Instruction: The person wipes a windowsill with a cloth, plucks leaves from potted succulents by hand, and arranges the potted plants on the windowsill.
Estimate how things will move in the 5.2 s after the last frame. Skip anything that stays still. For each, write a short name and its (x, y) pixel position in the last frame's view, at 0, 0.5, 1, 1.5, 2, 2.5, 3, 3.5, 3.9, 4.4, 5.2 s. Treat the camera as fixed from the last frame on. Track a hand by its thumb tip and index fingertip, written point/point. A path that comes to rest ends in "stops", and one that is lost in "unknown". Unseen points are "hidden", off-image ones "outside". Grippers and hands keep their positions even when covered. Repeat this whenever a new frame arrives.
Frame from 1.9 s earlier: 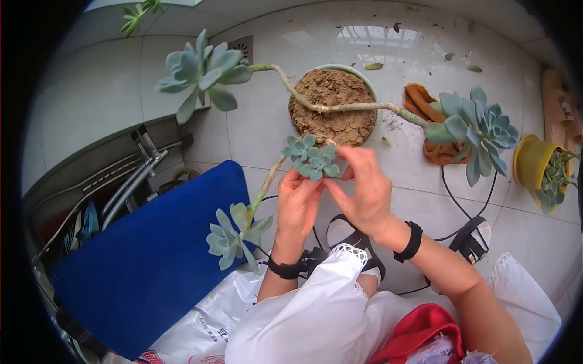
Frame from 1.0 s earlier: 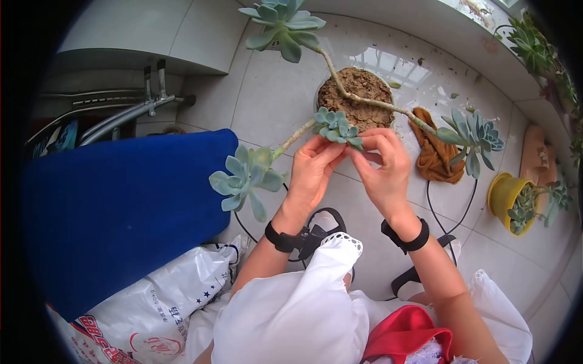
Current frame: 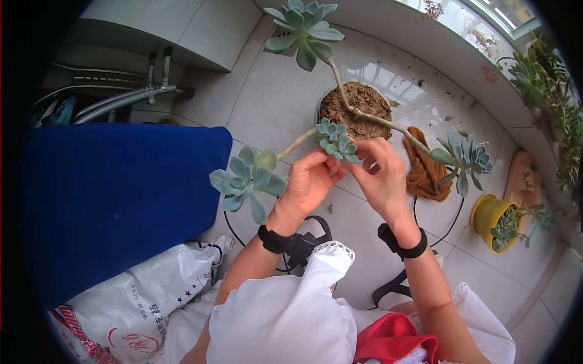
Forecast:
left hand: (325, 151)/(341, 140) (328, 145)/(333, 142) (324, 144)/(332, 146) (329, 146)/(321, 132) (315, 145)/(314, 135) (323, 149)/(324, 136) (324, 146)/(326, 133) (325, 145)/(326, 130) (326, 143)/(327, 130) (326, 145)/(327, 131) (320, 145)/(325, 130)
right hand: (353, 166)/(356, 150) (348, 155)/(349, 146) (350, 153)/(350, 145) (347, 158)/(348, 135) (346, 157)/(347, 118) (346, 158)/(345, 131) (341, 163)/(343, 144) (342, 156)/(345, 133) (338, 155)/(329, 118) (336, 155)/(328, 118) (339, 152)/(341, 127)

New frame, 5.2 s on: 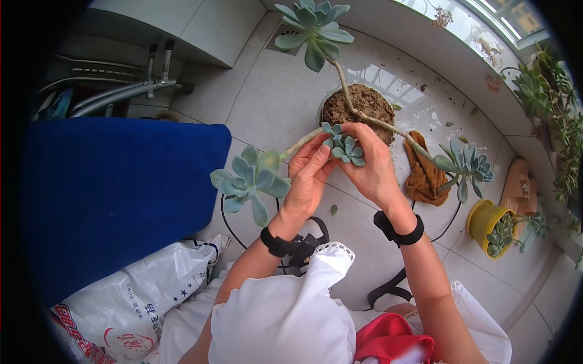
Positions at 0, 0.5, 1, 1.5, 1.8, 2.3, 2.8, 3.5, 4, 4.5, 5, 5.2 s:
bunch of small succulent leaves: hidden (324, 156) (320, 165) (319, 169) (322, 163) (303, 179) (342, 186) stops
left hand: (324, 147)/(328, 132) (319, 148)/(323, 138) (314, 148)/(319, 142) (338, 166)/(341, 154) (344, 161)/(346, 153) (313, 167)/(316, 159) (324, 162)/(325, 157) (328, 163)/(326, 155) (325, 161)/(321, 144) (385, 204)/(393, 196) (445, 176)/(458, 134) (455, 173)/(464, 134)
right hand: (342, 155)/(346, 130) (340, 157)/(344, 135) (344, 163)/(347, 138) (355, 171)/(361, 148) (359, 169)/(361, 152) (366, 199)/(367, 198) (363, 175)/(360, 173) (368, 178)/(368, 175) (367, 174)/(371, 171) (387, 223)/(392, 214) (446, 195)/(467, 169) (464, 186)/(469, 160)

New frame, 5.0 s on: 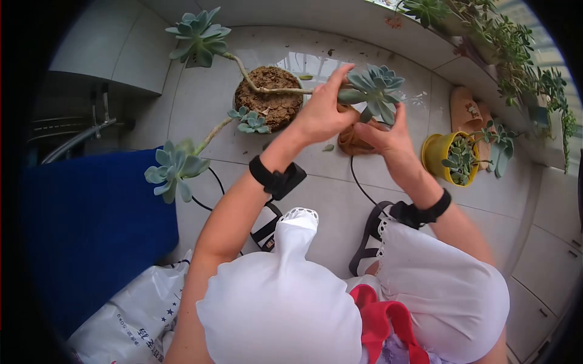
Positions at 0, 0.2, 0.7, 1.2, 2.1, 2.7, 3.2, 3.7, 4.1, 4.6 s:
left hand: (356, 111)/(354, 69) (363, 103)/(360, 66) (366, 115)/(361, 109) (362, 108)/(361, 96) (361, 99)/(364, 89) stops
right hand: (359, 125)/(382, 99) (373, 108)/(377, 88) (380, 104)/(377, 91) (373, 108)/(373, 93) (362, 113)/(361, 110) (390, 101)/(382, 89) (386, 85)/(378, 79) (400, 69)/(374, 72) (387, 79)/(381, 76) (402, 89)/(385, 89)

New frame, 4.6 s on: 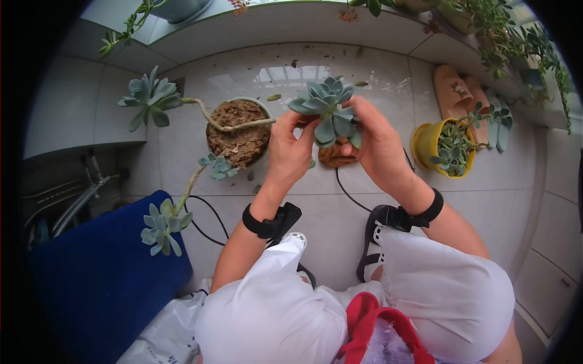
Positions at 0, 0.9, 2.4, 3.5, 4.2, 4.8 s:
left hand: (318, 122)/(321, 110) (341, 154)/(293, 79) (307, 118)/(300, 109) (325, 136)/(327, 120) (326, 135)/(326, 117) (318, 132)/(314, 118)
right hand: (358, 102)/(340, 105) (327, 128)/(317, 116) (333, 125)/(323, 115) (349, 122)/(345, 102) (335, 148)/(338, 119) (331, 143)/(344, 131)

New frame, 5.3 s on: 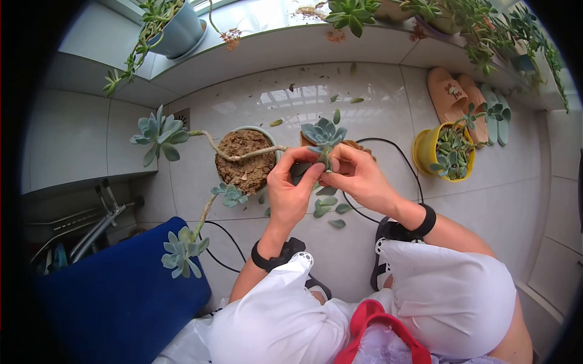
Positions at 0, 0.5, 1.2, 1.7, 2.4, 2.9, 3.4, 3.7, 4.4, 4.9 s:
left hand: (322, 166)/(316, 156) (324, 147)/(313, 142) (327, 216)/(331, 201) (178, 224)/(177, 215) (153, 150)/(159, 135) (162, 153)/(161, 146) (158, 146)/(156, 141) (170, 153)/(158, 133) (163, 146)/(154, 137) (164, 144)/(155, 133)
right hand: (325, 180)/(337, 171) (334, 152)/(324, 133) (339, 157)/(337, 156) (282, 243)/(280, 236) (164, 165)/(164, 128) (169, 144)/(175, 134) (170, 158)/(173, 161) (176, 147)/(176, 148) (197, 134)/(193, 118) (174, 130)/(171, 127)

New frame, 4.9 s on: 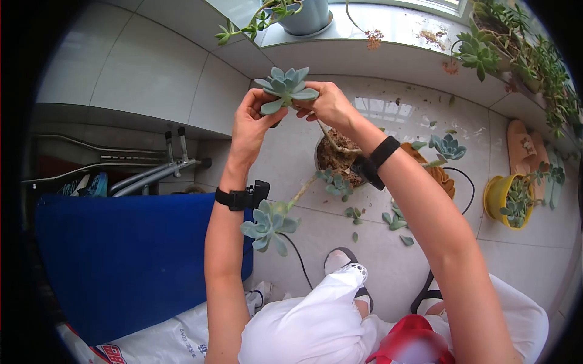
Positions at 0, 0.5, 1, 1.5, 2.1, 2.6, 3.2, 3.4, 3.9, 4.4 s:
left hand: (285, 111)/(277, 96) (287, 109)/(282, 93) (284, 107)/(278, 91) (282, 102)/(277, 88) (284, 108)/(281, 95) (280, 108)/(277, 91) (298, 133)/(292, 136) (288, 122)/(268, 98) (290, 122)/(275, 109) (286, 110)/(278, 101)
right hand: (296, 101)/(291, 97) (322, 96)/(315, 87) (305, 114)/(300, 101) (304, 114)/(299, 100) (290, 107)/(290, 100) (290, 108)/(288, 101) (292, 107)/(291, 102) (289, 110)/(290, 105) (289, 110)/(291, 107) (291, 116)/(289, 92)

